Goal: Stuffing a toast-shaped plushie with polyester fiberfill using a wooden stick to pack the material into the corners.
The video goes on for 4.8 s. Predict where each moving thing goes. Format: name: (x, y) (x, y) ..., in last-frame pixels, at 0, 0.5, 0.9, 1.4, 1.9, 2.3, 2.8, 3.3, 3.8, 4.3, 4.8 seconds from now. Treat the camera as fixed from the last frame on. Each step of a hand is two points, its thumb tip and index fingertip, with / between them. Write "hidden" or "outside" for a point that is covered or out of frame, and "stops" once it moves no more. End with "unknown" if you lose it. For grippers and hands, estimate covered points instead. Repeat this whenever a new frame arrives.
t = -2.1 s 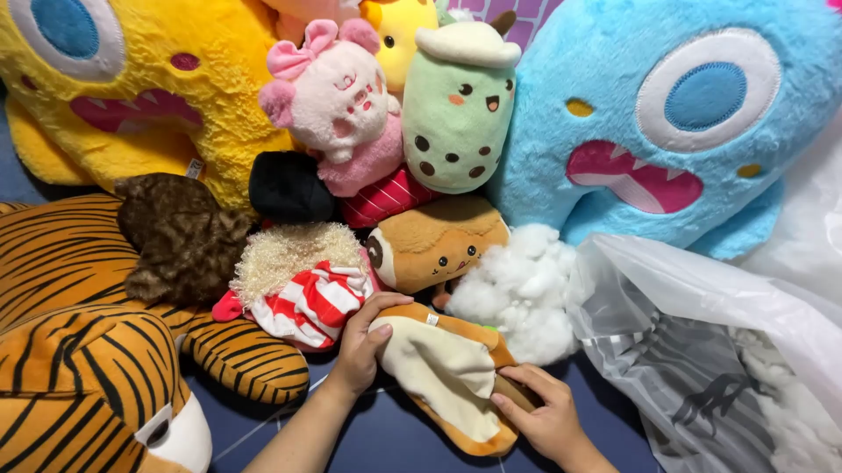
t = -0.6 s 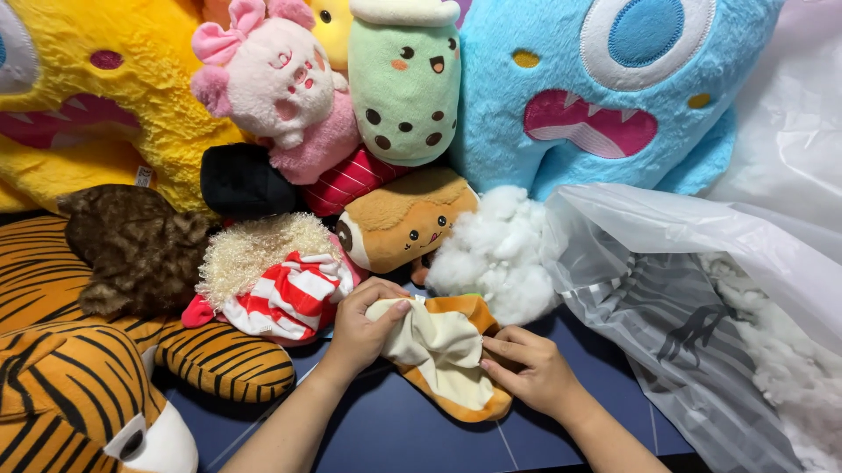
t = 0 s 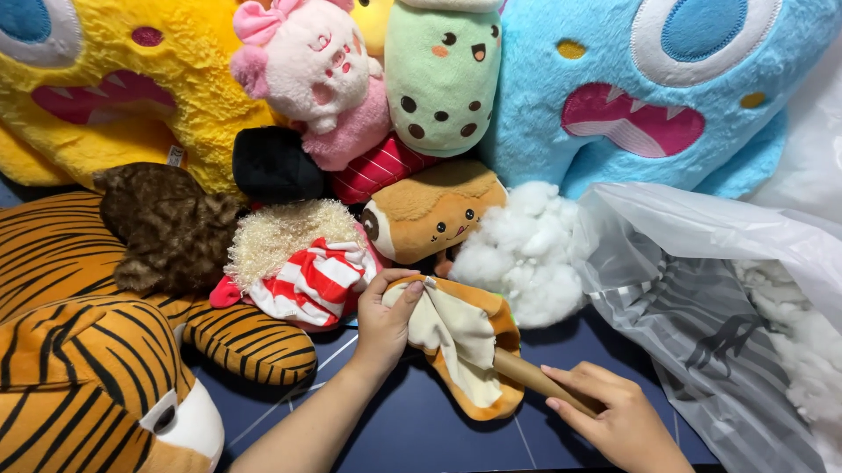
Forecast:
orange and cream toast plushie shell: (460, 344) (473, 347) (469, 358) (476, 348) (475, 349) (471, 352) (475, 355) (474, 364) (480, 356) (483, 359) (474, 358)
wooden stick: (537, 380) (554, 378) (552, 398) (580, 377) (540, 375) (529, 375) (545, 370) (533, 381) (550, 373) (556, 391) (524, 387)
left hand: (420, 284)/(416, 277) (427, 306)/(434, 279) (428, 305)/(433, 291) (432, 305)/(440, 291) (434, 297)/(435, 287) (441, 305)/(435, 300) (437, 306)/(435, 297) (444, 323)/(437, 318) (444, 311)/(445, 282) (440, 317)/(442, 300) (442, 310)/(446, 292)
right hand: (553, 402)/(541, 368) (581, 404)/(569, 370) (565, 415)/(548, 383) (602, 399)/(586, 365) (537, 386)/(528, 356) (507, 379)/(506, 355) (543, 383)/(538, 354) (511, 383)/(510, 366) (531, 374)/(532, 348) (572, 409)/(557, 380) (505, 390)/(504, 366)

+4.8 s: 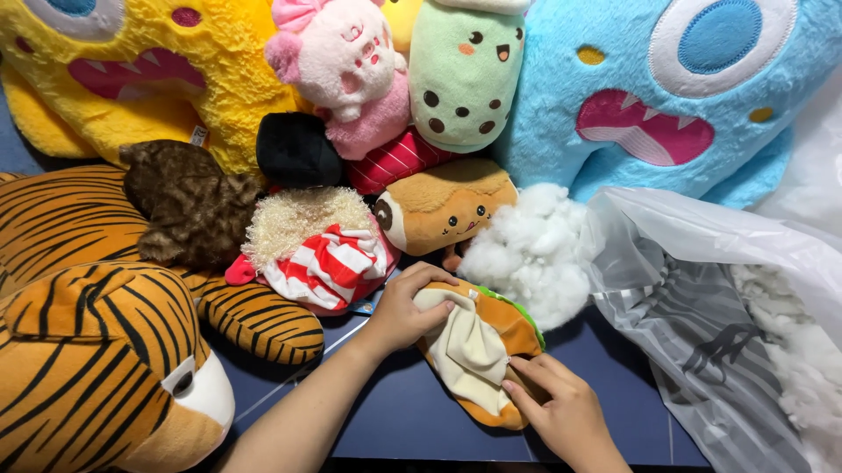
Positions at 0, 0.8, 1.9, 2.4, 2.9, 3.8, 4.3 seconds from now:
orange and cream toast plushie shell: (480, 351) (476, 351) (448, 330) (456, 338) (439, 313) (461, 350) (459, 332)
wooden stick: (526, 384) (545, 372) (513, 372) (504, 384) (491, 372) (520, 385) (525, 382)
left hand: (451, 303)/(456, 286) (442, 306)/(444, 268) (397, 278)/(401, 243) (450, 304)/(450, 264) (412, 291)/(442, 280) (448, 364)/(454, 361) (435, 311)/(471, 307)
right hand: (508, 385)/(508, 362) (544, 385)/(539, 355) (518, 384)/(509, 359) (485, 386)/(487, 360) (495, 390)/(495, 362) (505, 386)/(508, 363) (516, 380)/(517, 354)

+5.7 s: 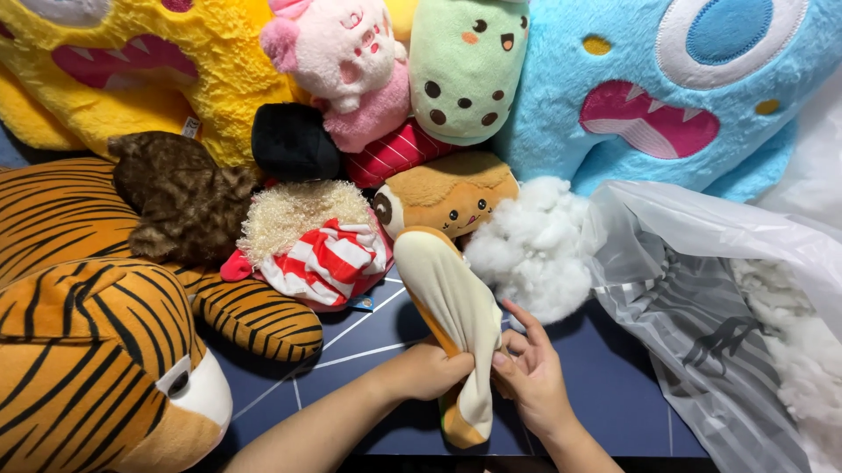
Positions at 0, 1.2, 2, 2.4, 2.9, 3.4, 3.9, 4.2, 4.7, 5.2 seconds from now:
orange and cream toast plushie shell: (454, 326) (505, 339) (497, 336) (493, 340) (487, 335) (494, 331) (489, 327) stops
wooden stick: hidden (582, 345) (582, 338) (563, 336) (594, 353) (688, 387) (655, 360) (626, 336) stops
left hand: (475, 354)/(487, 359) (431, 279)/(455, 264) (444, 279)/(459, 269) (453, 291)/(459, 287) (433, 270)/(449, 276) (443, 283)/(450, 263) (436, 277)/(438, 267) stops
right hand: (494, 352)/(504, 301) (572, 362)/(549, 346) (574, 354)/(565, 328) (544, 346)/(535, 323) (591, 365)/(584, 343) (723, 428)/(712, 404) (631, 393)/(634, 390) (596, 358)/(598, 349) (502, 249)/(528, 205) (569, 216)/(562, 198)

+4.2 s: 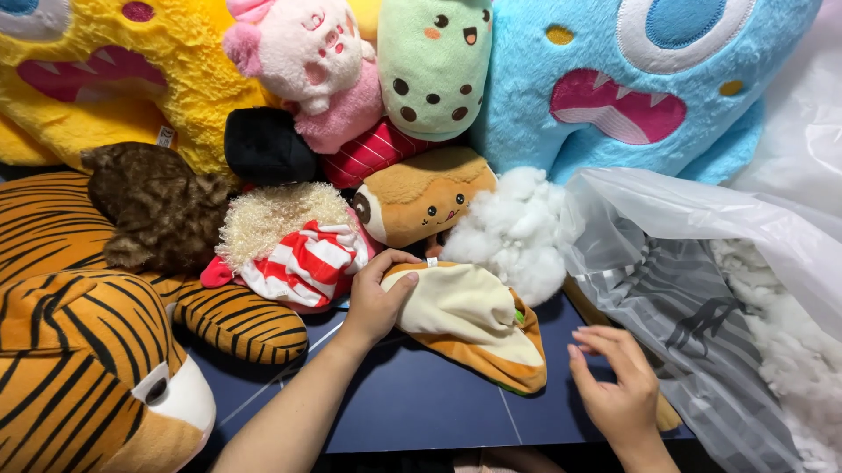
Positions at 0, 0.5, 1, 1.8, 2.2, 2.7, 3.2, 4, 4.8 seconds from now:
pile of white fiberfill: (516, 231) (510, 236) (508, 228) (492, 216) (504, 204) (514, 214) (503, 219) stops
small tuft of white fiberfill: hidden hidden hidden hidden hidden (494, 205) (533, 204) (613, 114) (563, 292)
right hand: (575, 346)/(576, 338) (480, 243)/(504, 198) (545, 207)/(536, 190) (518, 234)/(540, 187) (498, 259)/(448, 207) (493, 222)/(486, 211) (554, 213)/(505, 181) (627, 132)/(591, 102) (563, 314)/(559, 279)

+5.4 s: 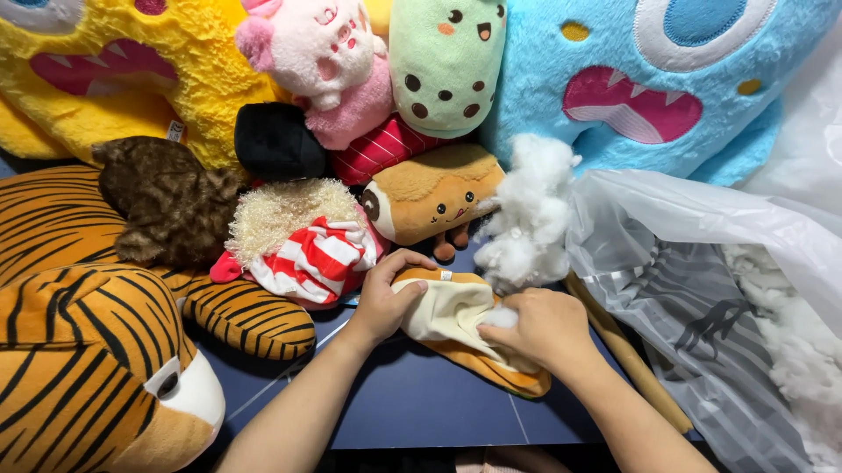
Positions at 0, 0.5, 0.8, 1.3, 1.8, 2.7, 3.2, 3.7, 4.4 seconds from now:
small tuft of white fiberfill: (500, 318) (515, 324) (510, 325) (501, 327) (531, 335) (501, 328) (496, 335) (505, 335) (501, 317)
left hand: (426, 285)/(435, 265) (425, 282)/(432, 265) (421, 281)/(430, 268) (425, 275)/(431, 273) (431, 281)/(434, 274) (423, 279)/(432, 273) (410, 274)/(424, 274) (402, 273)/(412, 277) (399, 272)/(410, 272)
right hand: (477, 327)/(507, 314) (492, 329)/(505, 322) (482, 351)/(491, 347) (482, 365)/(487, 378) (506, 361)/(509, 325) (506, 350)/(503, 335) (504, 358)/(488, 350) (531, 347)/(518, 335) (481, 383)/(523, 368)

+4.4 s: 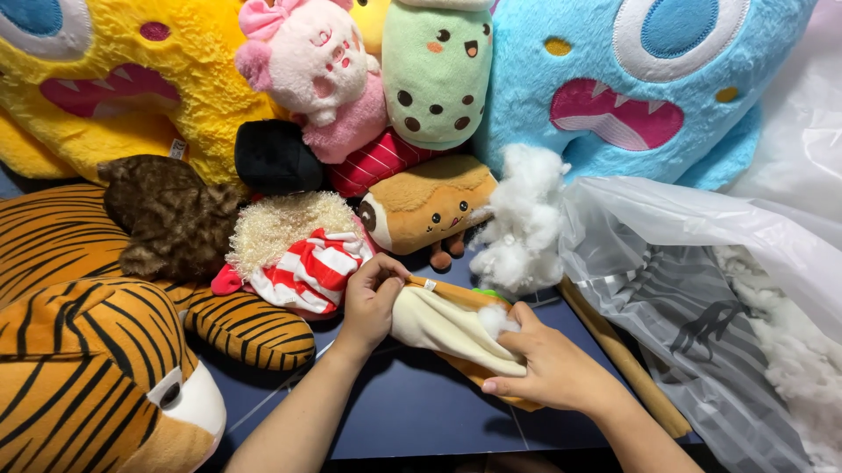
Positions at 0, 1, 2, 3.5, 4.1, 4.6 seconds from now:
orange and cream toast plushie shell: (458, 335) (461, 332) (473, 336) (475, 348) stops
wooden stick: (625, 360) (625, 360) (625, 360) (540, 371) (534, 374) (577, 377)
small tuft of white fiberfill: (496, 321) (508, 306) hidden hidden hidden hidden
left hand: (396, 278)/(406, 278) (399, 279)/(406, 277) (421, 295)/(429, 279) (446, 318)/(442, 296) (450, 334)/(453, 300) (446, 326)/(447, 291)
right hand: (478, 386)/(520, 371) (495, 351)/(491, 331) (534, 347)/(526, 341) (548, 387)/(532, 359) (529, 384)/(516, 355) (591, 393)/(571, 369)

